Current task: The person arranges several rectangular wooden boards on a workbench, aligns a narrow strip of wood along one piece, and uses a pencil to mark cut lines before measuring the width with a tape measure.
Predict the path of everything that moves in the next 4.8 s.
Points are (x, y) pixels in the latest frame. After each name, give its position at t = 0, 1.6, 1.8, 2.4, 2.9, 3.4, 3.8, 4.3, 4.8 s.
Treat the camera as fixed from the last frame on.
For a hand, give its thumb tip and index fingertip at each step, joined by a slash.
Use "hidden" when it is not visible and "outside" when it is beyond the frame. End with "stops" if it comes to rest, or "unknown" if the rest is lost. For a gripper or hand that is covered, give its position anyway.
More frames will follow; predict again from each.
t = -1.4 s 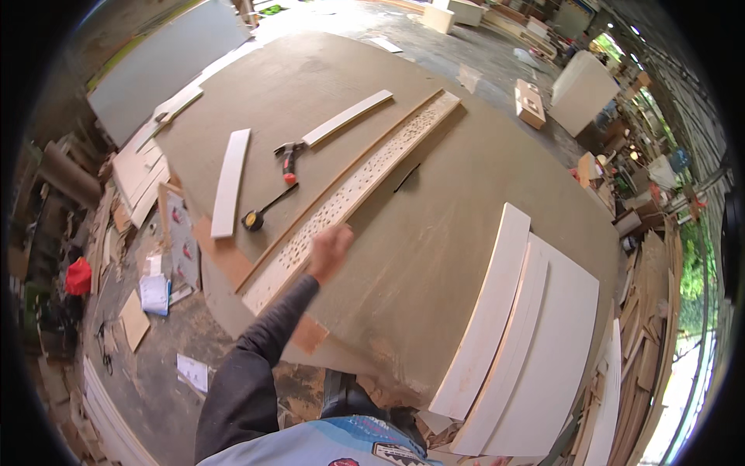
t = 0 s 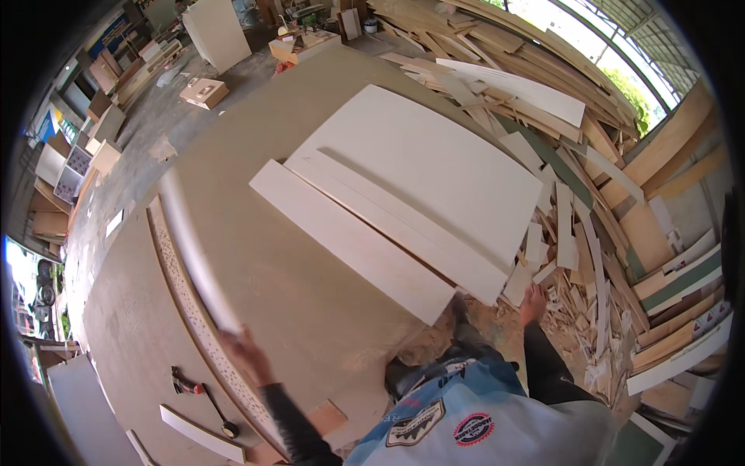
short white wooden strip: (200, 259) (496, 221) (504, 222) (492, 238) (495, 246) (494, 244) (495, 241) (491, 245) (475, 248)
long white wooden strip: (375, 224) (375, 224) (382, 232) (383, 216) (392, 223) (396, 220) stops
long white wooden strip: (388, 211) (388, 211) (397, 219) (397, 204) (405, 211) (411, 208) stops
left hand: (238, 330)/(223, 329) (460, 273)/(427, 262) (458, 261)/(425, 252) (449, 242)/(415, 229) (451, 254)/(411, 246) (467, 298)/(434, 288) (465, 314)/(449, 294) (464, 312)/(448, 297) (438, 316)/(423, 299)
right hand: (526, 286)/(530, 281) (517, 219)/(501, 199) (522, 218)/(510, 202) (507, 233)/(494, 220) (510, 240)/(497, 229) (510, 241)/(496, 224) (522, 204)/(509, 189) (520, 199)/(508, 188) (513, 206)/(498, 194)

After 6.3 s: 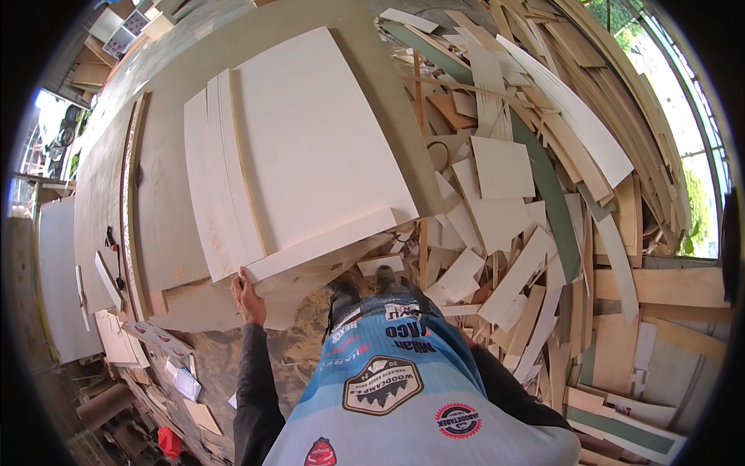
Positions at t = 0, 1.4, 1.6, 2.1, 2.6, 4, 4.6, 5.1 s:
blue and black pencil: hidden hidden hidden hidden (484, 282) (422, 207) (419, 210) (416, 228)
right hand: (450, 334)/(449, 336) (497, 328)/(497, 330) (493, 327)/(494, 328) (458, 337)/(459, 338) (488, 269)/(487, 266) (403, 214)/(401, 217) (404, 219)/(402, 221) (409, 234)/(413, 241)

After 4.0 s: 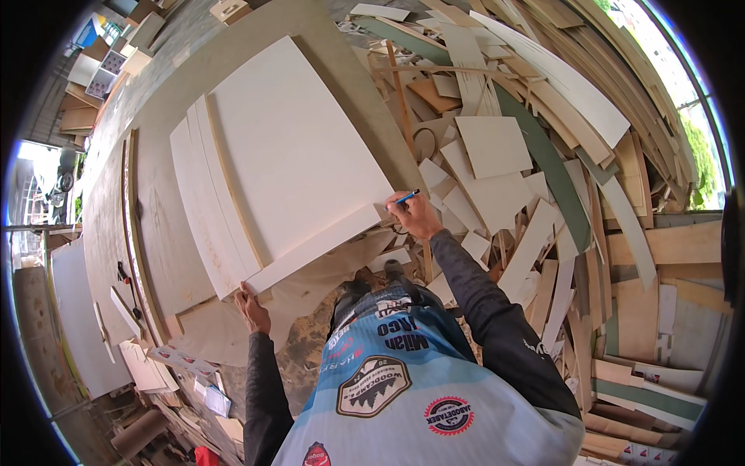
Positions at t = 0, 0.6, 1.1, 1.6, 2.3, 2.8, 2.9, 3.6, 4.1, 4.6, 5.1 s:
short white wooden strip: (314, 247) (313, 247) (313, 247) (313, 250) (331, 215) (264, 153) (261, 155) (261, 165) stops
long white wooden strip: (209, 196) (209, 196) (209, 196) (209, 196) (209, 196) (206, 190) (205, 191) (221, 198) (261, 158) (332, 118) (332, 115)
long white wooden strip: (222, 189) (222, 189) (222, 189) (222, 189) (222, 189) (219, 181) (218, 182) (226, 191) (266, 155) (338, 114) (338, 111)
blue and black pencil: (406, 198) (405, 201) (405, 220) (368, 207) (413, 168) (309, 172) (293, 187) (291, 243) (342, 203) (382, 170) (384, 163)
left hand: (253, 299)/(240, 281) (252, 298)/(240, 281) (253, 299)/(240, 281) (266, 299)/(252, 286) (247, 249)/(224, 255) (273, 237)/(239, 235) (273, 238)/(237, 236) (281, 256)/(271, 251) (330, 214)/(317, 212) (369, 163)/(364, 167) (367, 158)/(360, 159)
right hand: (388, 208)/(388, 211) (390, 213)/(390, 215) (399, 227)/(404, 234) (377, 219)/(368, 191) (411, 195)/(404, 171) (307, 191)/(323, 176) (296, 198)/(309, 182) (292, 257)/(300, 243) (344, 220)/(349, 207) (391, 181)/(383, 160) (384, 176)/(385, 166)

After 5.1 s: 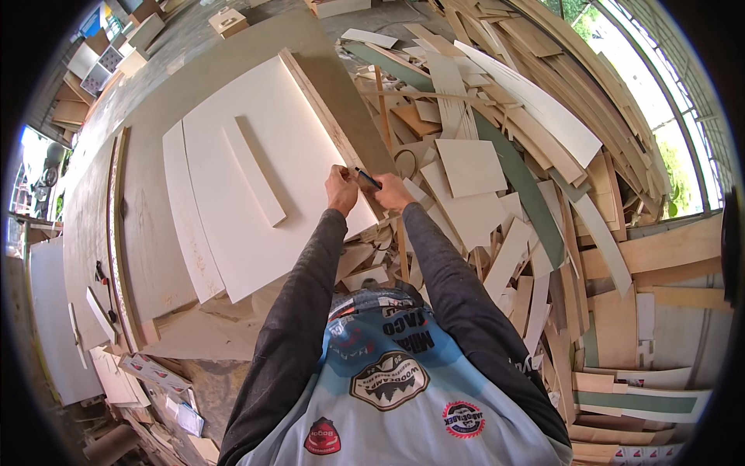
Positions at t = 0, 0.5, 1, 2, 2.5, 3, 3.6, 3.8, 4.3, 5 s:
short white wooden strip: (255, 170) (255, 170) (255, 170) (333, 147) stops
left hand: (353, 172)/(346, 173) (352, 171)/(345, 172) (329, 171)/(321, 171) (355, 202)/(357, 203) (359, 204)/(355, 198) (359, 206)/(355, 204) (361, 212)/(346, 193) (361, 213)/(349, 196) (361, 212)/(355, 199) (376, 211)/(353, 197)
right hand: (368, 190)/(370, 182) (372, 197)/(376, 193) stops

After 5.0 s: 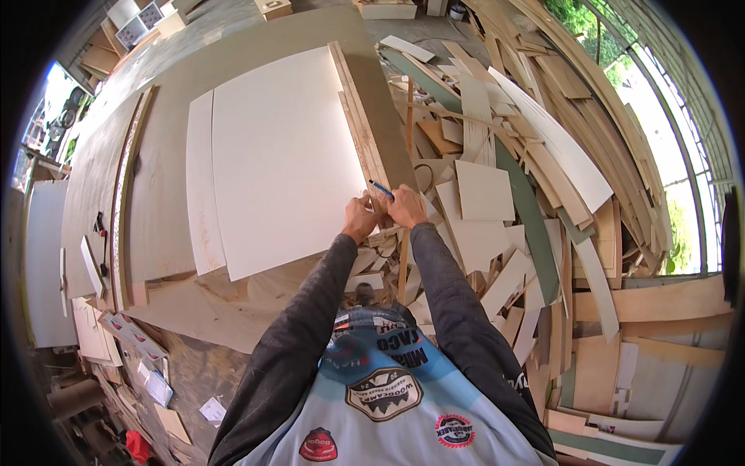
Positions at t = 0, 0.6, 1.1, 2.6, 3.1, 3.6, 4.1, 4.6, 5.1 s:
short white wooden strip: (356, 148) (324, 166) (278, 168) (220, 180) (224, 198) (221, 196) (221, 196) (221, 196) (226, 196)
long white wooden strip: (359, 128) (332, 144) (278, 144) (223, 153) (243, 168) (237, 175) (231, 172) (221, 172) (221, 172)
long white wooden strip: (365, 126) (343, 144) (294, 144) (353, 128) stops
blue and black pencil: (382, 190) (332, 211) (287, 218) (381, 192) (420, 243) (418, 246) (409, 236) (404, 233) (327, 223)
left hand: (389, 218)/(368, 200) (333, 236)/(320, 219) (287, 240)/(281, 234) (251, 229)/(227, 210) (272, 236)/(248, 225) (265, 231)/(240, 221) (254, 231)/(232, 221) (239, 228)/(216, 226) (241, 238)/(231, 240)
right hand: (379, 195)/(393, 201) (327, 220)/(346, 224) (283, 225)/(305, 229) (368, 207)/(390, 196) (416, 245)/(414, 254) (413, 249)/(411, 256) (404, 241)/(402, 247) (396, 238)/(394, 243) (326, 227)/(329, 232)

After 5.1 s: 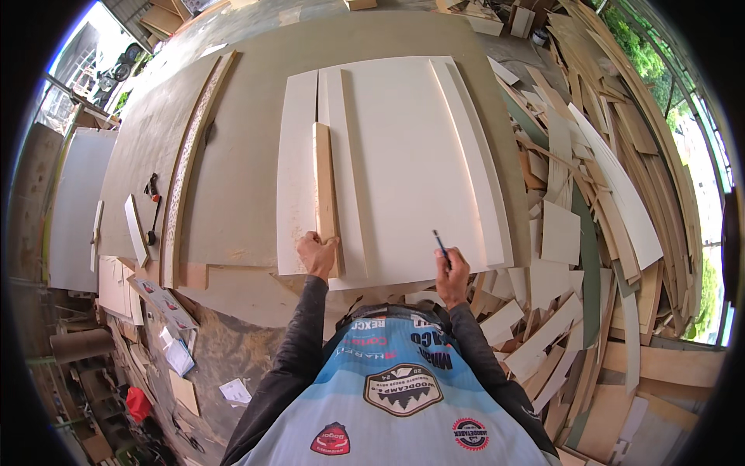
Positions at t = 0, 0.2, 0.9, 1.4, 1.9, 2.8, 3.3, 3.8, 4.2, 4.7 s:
short white wooden strip: (325, 190) (329, 187) (328, 187) (331, 183) (323, 186) (434, 281) (423, 282) (419, 273) (418, 270) (416, 268)
blue and black pencil: (442, 247) (401, 232) (362, 218) (357, 218) (357, 230) (519, 291) (512, 280) (502, 265) (500, 259) (506, 260)
left hand: (336, 239)/(322, 238) (336, 238)/(325, 234) (344, 244)/(330, 231) (344, 246)/(329, 223) (338, 250)/(325, 223) (373, 308)/(397, 294) (360, 306)/(388, 295) (363, 294)/(335, 260) (357, 292)/(336, 259) (348, 288)/(322, 261)
right hand: (442, 252)/(441, 256) (402, 239)/(403, 241) (352, 237)/(369, 218) (352, 239)/(361, 219) (356, 236)/(363, 231) (516, 287)/(511, 280) (501, 277)/(503, 271) (498, 266)/(498, 263) (494, 259)/(498, 260) (498, 268)/(503, 257)

